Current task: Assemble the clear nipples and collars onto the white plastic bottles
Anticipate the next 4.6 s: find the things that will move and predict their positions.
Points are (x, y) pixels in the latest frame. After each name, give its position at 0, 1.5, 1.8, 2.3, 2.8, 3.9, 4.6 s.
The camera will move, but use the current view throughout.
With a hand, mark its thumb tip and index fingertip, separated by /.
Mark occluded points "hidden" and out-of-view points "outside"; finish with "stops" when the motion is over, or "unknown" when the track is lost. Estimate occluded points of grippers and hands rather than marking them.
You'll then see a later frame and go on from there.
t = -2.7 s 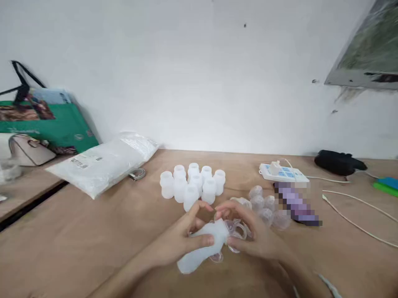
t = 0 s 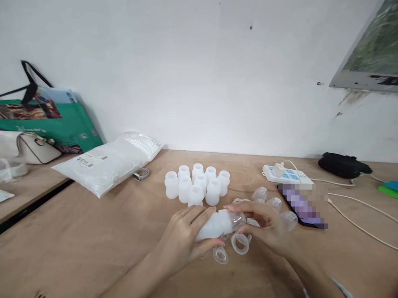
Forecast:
white plastic baby bottle: (211, 226) (239, 176) stops
clear collar with nipple: (228, 221) (242, 166) stops
clear dome bottle cap: (237, 220) (243, 163) stops
clear screw collar ring: hidden (226, 219) (226, 219) (227, 219) (223, 212) (212, 229) (214, 225)
clear silicone nipple: hidden hidden hidden (209, 219) (211, 210) (208, 226) (217, 226)
left hand: (226, 246)/(219, 212) (199, 204)/(197, 191) (211, 223)/(223, 222) (213, 222)/(216, 226) (210, 213)/(211, 216) (209, 219)/(214, 222) (225, 240)/(220, 218)
right hand: (236, 230)/(228, 212) (247, 168)/(246, 159) (234, 213)/(224, 210) (229, 223)/(219, 216) (224, 224)/(220, 206) (216, 240)/(217, 219) (217, 219)/(226, 237)

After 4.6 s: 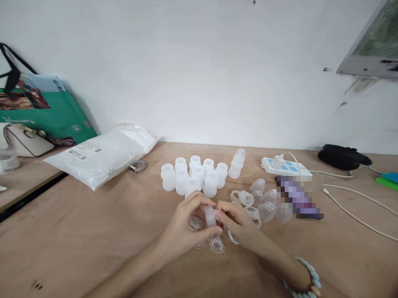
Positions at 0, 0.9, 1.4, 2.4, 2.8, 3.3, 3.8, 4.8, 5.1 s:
white plastic baby bottle: (193, 186) (193, 186) (193, 186) (203, 206) (199, 214) (201, 213) (203, 216) (208, 218) (204, 211)
clear screw collar ring: (210, 216) (208, 218) (214, 216) (218, 202) (218, 207) (218, 206) (219, 213) (221, 215) (221, 206)
clear silicone nipple: (213, 217) (217, 220) (223, 218) (224, 202) (226, 206) (225, 204) (226, 211) (229, 214) (228, 203)
left hand: (221, 230)/(216, 209) (221, 235)/(214, 215) (209, 211)/(202, 190) (209, 216)/(212, 183) (205, 211)/(211, 186) (209, 216)/(210, 186) (212, 225)/(213, 190) (217, 228)/(214, 219) (213, 224)/(212, 196)
right hand: (213, 210)/(221, 227) (220, 214)/(229, 235) (207, 233)/(208, 207) (221, 207)/(213, 193) (221, 214)/(211, 199) (217, 217)/(213, 187) (219, 210)/(216, 184) (214, 212)/(223, 210) (241, 181)/(240, 177)

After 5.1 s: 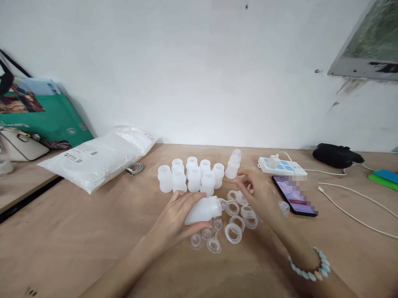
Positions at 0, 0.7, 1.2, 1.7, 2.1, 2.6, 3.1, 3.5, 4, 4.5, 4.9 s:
white plastic baby bottle: (199, 212) (193, 216) (192, 221) (207, 214) (235, 177) stops
clear screw collar ring: (216, 206) (210, 196) (212, 206) (220, 196) (241, 166) stops
clear silicone nipple: (224, 204) (217, 187) (220, 200) (227, 189) hidden hidden hidden hidden hidden hidden hidden
clear dome bottle cap: hidden (246, 175) (221, 201) (227, 188) (243, 163) stops
clear screw collar ring: (233, 233) (233, 233) (233, 233) (233, 233) (233, 233) (233, 233) (232, 233) (232, 233) (216, 200) (207, 205) (206, 208)
clear silicone nipple: hidden hidden hidden hidden (195, 219) (195, 219) (196, 218) (197, 217) (201, 207) (205, 205) (208, 208)
left hand: (209, 225)/(208, 197) (199, 193)/(209, 200) (209, 205)/(212, 214) (204, 199)/(206, 195) (193, 196)/(197, 192) (196, 195)/(198, 196) (202, 219)/(210, 213) (207, 212)/(208, 218) (204, 198)/(201, 201) (208, 212)/(202, 191) (209, 216)/(204, 193)
right hand: (237, 181)/(236, 177) (254, 171)/(245, 164) (225, 203)/(215, 193) (225, 198)/(221, 176) (240, 168)/(243, 159) (241, 165)/(244, 155) (232, 221)/(232, 219) (237, 245)/(230, 230) (216, 211)/(213, 191) (208, 214)/(205, 201) (211, 213)/(208, 207)

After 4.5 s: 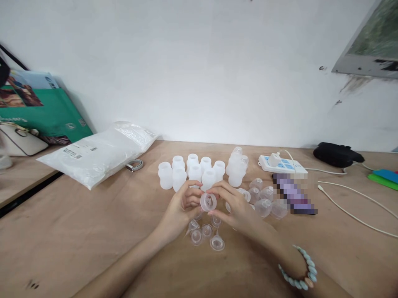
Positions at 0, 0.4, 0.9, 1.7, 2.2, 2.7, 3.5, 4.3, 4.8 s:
white plastic baby bottle: (208, 179) (208, 179) (208, 179) (208, 179) (208, 179) (210, 183) (197, 215) (193, 230) (198, 234)
clear screw collar ring: (208, 202) (207, 205) (207, 205) (204, 209) (213, 208) (235, 175) (219, 198) (220, 209) (222, 208)
clear silicone nipple: (206, 202) (208, 205) (211, 206) (213, 209) (219, 206) (241, 175) (224, 195) (225, 204) (227, 202)
left hand: (209, 209)/(203, 188) (209, 213)/(205, 190) (210, 210)/(210, 195) (213, 217)/(213, 211) (207, 202)/(207, 191) (211, 185)/(211, 172) (212, 199)/(211, 176) (212, 203)/(217, 184) (218, 210)/(217, 185)
right hand: (208, 211)/(206, 198) (211, 210)/(208, 204) (211, 201)/(216, 211) (214, 199)/(221, 217) (208, 222)/(208, 204) (227, 183)/(232, 169) (217, 206)/(210, 189) (218, 227)/(212, 201) (221, 225)/(212, 186)

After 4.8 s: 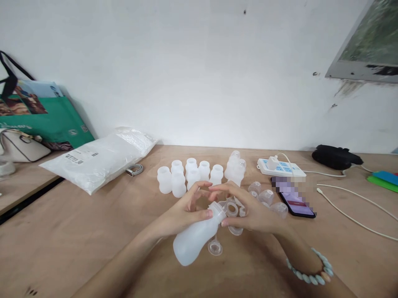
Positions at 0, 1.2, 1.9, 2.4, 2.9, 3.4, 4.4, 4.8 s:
white plastic baby bottle: (195, 238) (199, 219) (203, 217) (208, 206) (214, 221) (204, 203) (212, 206) (209, 210)
clear screw collar ring: (217, 212) (219, 200) (222, 199) (224, 198) (229, 203) (214, 183) (229, 196) (227, 197)
clear silicone nipple: (224, 206) (227, 195) (229, 195) (232, 195) (236, 199) (218, 174) (237, 191) (235, 193)
clear dome bottle cap: hidden hidden hidden hidden hidden hidden (246, 183) (239, 193)
left hand: (215, 213)/(215, 189) (209, 212)/(213, 185) (216, 220)/(212, 184) (214, 214)/(207, 206) (228, 226)/(222, 226) (215, 202)/(213, 199) (224, 218)/(217, 212) (222, 218)/(215, 218)
right hand: (218, 229)/(209, 190) (221, 212)/(216, 193) (221, 208)/(216, 194) (219, 196)/(229, 198) (222, 204)/(225, 201) (245, 175)/(243, 176) (249, 185)/(242, 173) (242, 198)/(235, 186)

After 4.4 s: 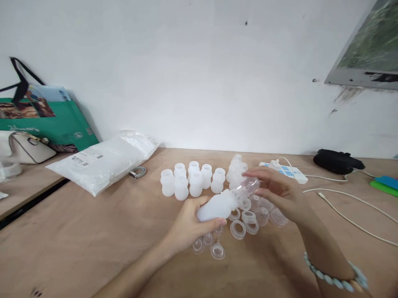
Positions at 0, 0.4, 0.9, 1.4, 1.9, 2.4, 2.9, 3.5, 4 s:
white plastic baby bottle: (215, 209) (211, 213) (210, 218) (225, 163) (225, 171) hidden hidden (224, 176) (224, 176)
white plastic baby bottle: (218, 180) (218, 180) (218, 180) (218, 180) (218, 180) (214, 185) (209, 198) stops
clear screw collar ring: (231, 199) (230, 200) (229, 202) (247, 154) hidden hidden hidden (227, 166) (227, 166)
clear dome bottle cap: (249, 186) (241, 196) (239, 198) (256, 151) (229, 162) stops
left hand: (227, 221)/(220, 215) (225, 221)/(218, 221) (228, 224)/(219, 223) (208, 195)/(206, 183) (204, 194)/(203, 186) (203, 193)/(202, 185) (207, 198)/(207, 191) (221, 235)/(225, 241) (221, 241)/(223, 240)
right hand: (252, 188)/(245, 176) (245, 201)/(238, 190) (242, 202)/(236, 192) (256, 155)/(252, 142) (230, 163)/(222, 160) (217, 181)/(218, 175) (212, 195)/(209, 180) (241, 200)/(244, 199) (241, 200)/(237, 195)

